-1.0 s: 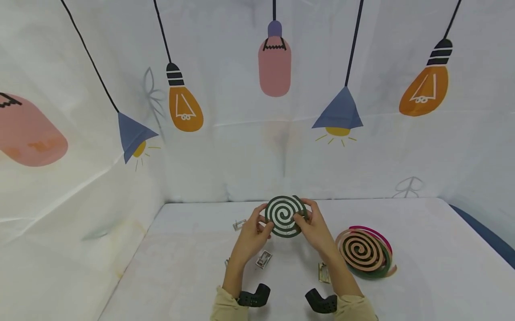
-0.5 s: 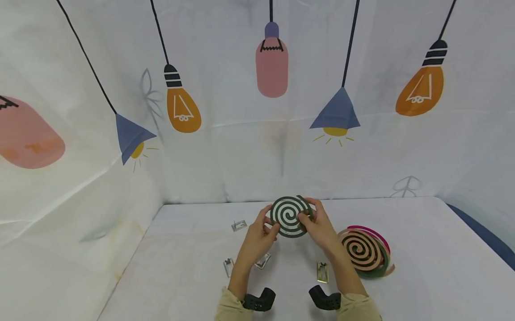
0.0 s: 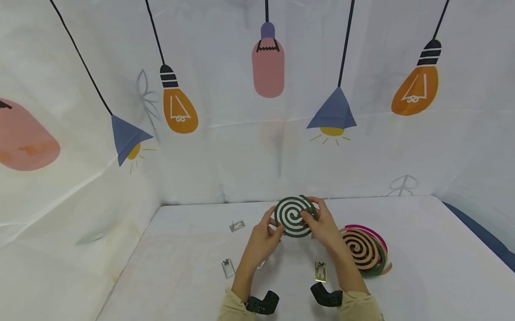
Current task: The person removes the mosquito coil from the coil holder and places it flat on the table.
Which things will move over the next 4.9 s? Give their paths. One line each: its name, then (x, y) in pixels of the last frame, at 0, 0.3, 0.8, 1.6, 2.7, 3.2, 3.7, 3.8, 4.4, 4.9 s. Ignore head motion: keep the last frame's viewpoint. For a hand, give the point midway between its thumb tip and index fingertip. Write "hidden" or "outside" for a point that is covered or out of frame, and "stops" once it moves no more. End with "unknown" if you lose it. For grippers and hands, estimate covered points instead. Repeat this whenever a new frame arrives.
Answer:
dark green spiral mosquito coil: (295, 216) (299, 220) (305, 223) (311, 225) (320, 230) (324, 235) (329, 241) (331, 244) (336, 248) (341, 248)
left hand: (281, 218) (285, 220) (291, 223) (297, 226) (308, 232) (313, 235) (318, 240) (319, 242) (322, 248) (326, 247)
right hand: (307, 207) (311, 207) (316, 208) (322, 210) (329, 216) (333, 220) (338, 227) (339, 230) (341, 236) (344, 235)

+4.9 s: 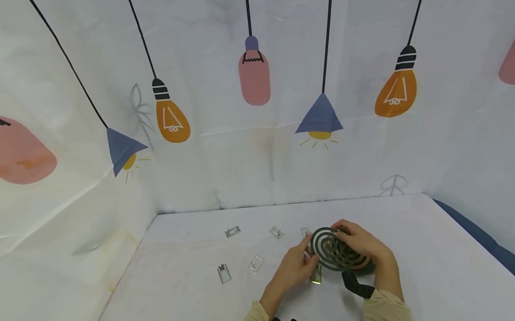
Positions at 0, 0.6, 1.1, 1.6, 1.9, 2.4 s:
dark green spiral mosquito coil: (333, 249) (340, 248) (345, 245) (347, 246) (348, 247) hidden
left hand: (319, 248) (324, 249) (330, 245) (332, 246) (334, 248) unknown
right hand: (336, 236) (342, 234) (347, 228) (349, 229) (351, 231) unknown

